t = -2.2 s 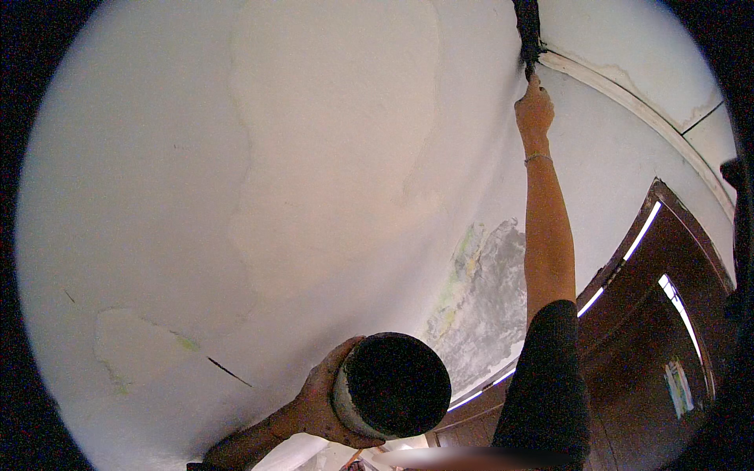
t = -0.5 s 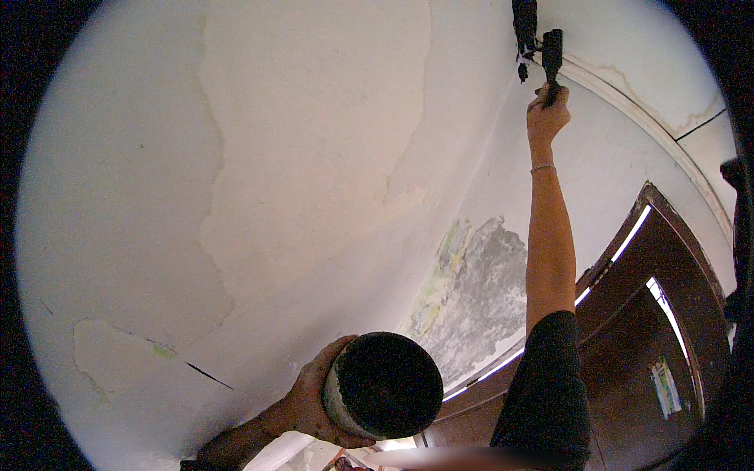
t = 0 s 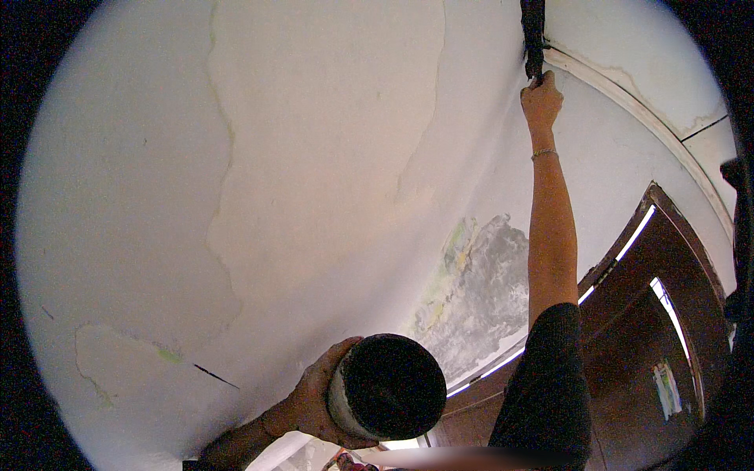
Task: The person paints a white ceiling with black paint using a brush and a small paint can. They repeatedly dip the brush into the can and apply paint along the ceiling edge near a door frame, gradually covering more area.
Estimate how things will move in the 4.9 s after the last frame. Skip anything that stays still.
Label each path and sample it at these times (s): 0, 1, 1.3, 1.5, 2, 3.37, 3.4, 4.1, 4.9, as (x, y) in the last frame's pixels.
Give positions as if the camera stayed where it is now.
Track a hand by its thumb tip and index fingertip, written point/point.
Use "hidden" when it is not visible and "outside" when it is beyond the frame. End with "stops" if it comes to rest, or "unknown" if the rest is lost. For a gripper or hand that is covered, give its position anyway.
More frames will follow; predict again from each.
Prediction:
small can of black paint: (388, 387) (385, 395) (385, 400) (386, 402) (391, 403) (387, 400) stops
paintbrush with red-tipped handle: (536, 61) (545, 51) (545, 49) (542, 52) (550, 59) (542, 50) stops
left hand: (371, 444)/(363, 343) (363, 450)/(356, 343) (363, 453)/(357, 346) (366, 456)/(358, 348) (371, 455)/(361, 348) (362, 463)/(358, 349) (362, 463)/(358, 348) (363, 455)/(358, 346) unknown
right hand: (534, 81)/(539, 80) (549, 42)/(564, 45) (551, 42)/(558, 37) (547, 38)/(553, 34) (556, 50)/(566, 54) (547, 34)/(554, 25) (545, 34)/(553, 25) (548, 41)/(557, 39) (545, 39)/(549, 33)

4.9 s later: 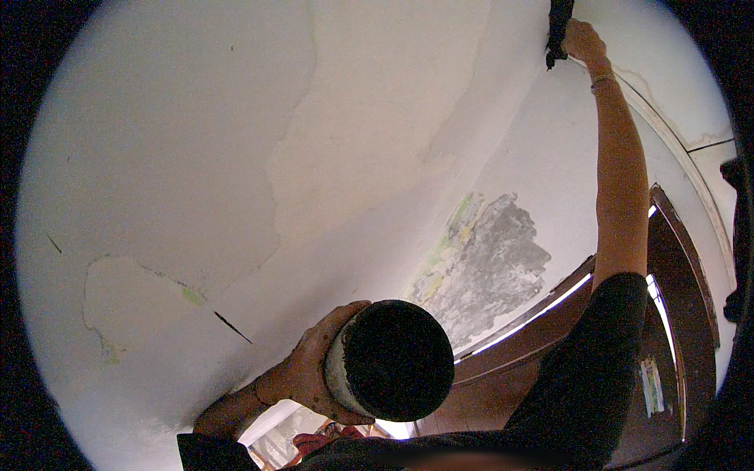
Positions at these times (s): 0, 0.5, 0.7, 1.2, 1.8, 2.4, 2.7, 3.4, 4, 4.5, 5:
paintbrush with red-tipped handle: (560, 47) (577, 51) (568, 52) (557, 49) (571, 43) (571, 37) outside (575, 48) (590, 67) (471, 332) (441, 337)
right hand: (567, 35)/(571, 29) (584, 56)/(595, 60) (571, 60)/(578, 66) (553, 65)/(563, 56) (570, 63)/(577, 59) (571, 49)/(575, 50) (599, 16)/(604, 9) (576, 68)/(582, 60) (598, 56)/(610, 56) (476, 329)/(494, 295) (427, 345)/(453, 324)

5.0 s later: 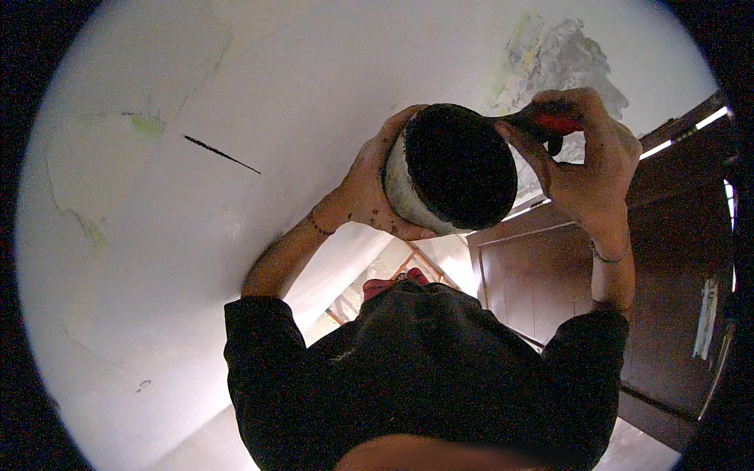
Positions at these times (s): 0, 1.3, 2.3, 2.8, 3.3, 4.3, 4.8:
small can of black paint: (450, 168) (447, 184) (447, 195) (445, 194) (444, 193) (438, 206) (438, 210)
paintbrush with red-tipped handle: (518, 121) (527, 153) (561, 162) (574, 178) (529, 165) (552, 176) (582, 165)
left hand: (429, 231)/(426, 108) (427, 246)/(437, 122) (425, 249)/(442, 131) unknown
right hand: (502, 133)/(533, 104) (536, 160)/(583, 151) (589, 174)/(645, 180) (605, 164)/(646, 145) (550, 123)/(583, 137) (588, 132)/(619, 149) (624, 130)/(647, 145)

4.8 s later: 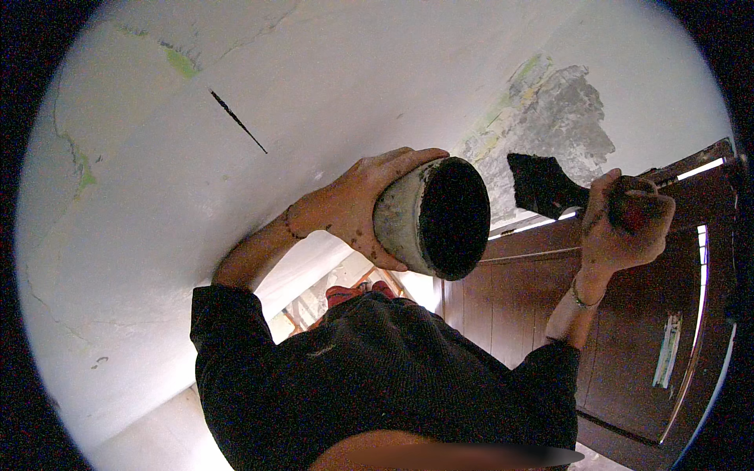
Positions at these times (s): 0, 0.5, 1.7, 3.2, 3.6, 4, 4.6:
small can of black paint: (432, 218) (436, 191) (452, 191) (444, 191) (442, 188) (441, 191) (439, 194)
paintbrush with red-tipped handle: (571, 195) (586, 190) (644, 133) hidden hidden hidden hidden
left hand: (403, 262)/(446, 153) (408, 248)/(428, 133) (427, 247)/(440, 141) stops
right hand: (615, 169)/(633, 186) (611, 199)/(609, 202) (649, 170)/(644, 157) unknown

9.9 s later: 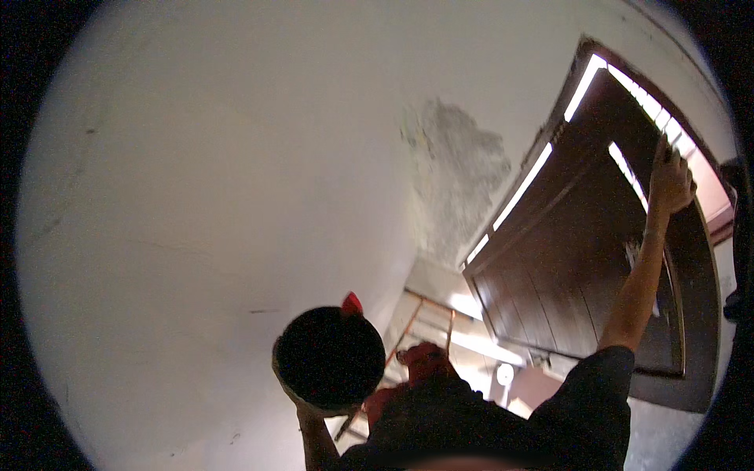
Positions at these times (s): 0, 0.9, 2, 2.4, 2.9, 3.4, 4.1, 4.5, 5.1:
small can of black paint: (329, 359) (337, 302) (334, 304) (341, 273) (319, 277) (343, 288) (312, 308) (308, 317) (309, 319)
paintbrush with red-tipped handle: (351, 307) (362, 244) (368, 231) (381, 198) (354, 203) (379, 253) (310, 289) (290, 279) (330, 303)
dark brown wooden door: (589, 241) (614, 234) (620, 329) (605, 343) (465, 439) stops
left hand: (331, 385)/(281, 347) (355, 349)/(298, 272) (348, 363)/(286, 292) (358, 331)/(276, 252) (342, 335)/(259, 258) (339, 345)/(290, 248) (342, 351)/(246, 280) (338, 357)/(239, 278) (342, 361)/(248, 278)
right hand: (663, 141)/(676, 150) (655, 137)/(669, 143) (643, 127)/(658, 125) (637, 132)/(656, 118) (629, 141)/(643, 122) (358, 280)/(353, 212) (299, 298)/(306, 274) (294, 276)/(284, 256) (348, 321)/(339, 283)

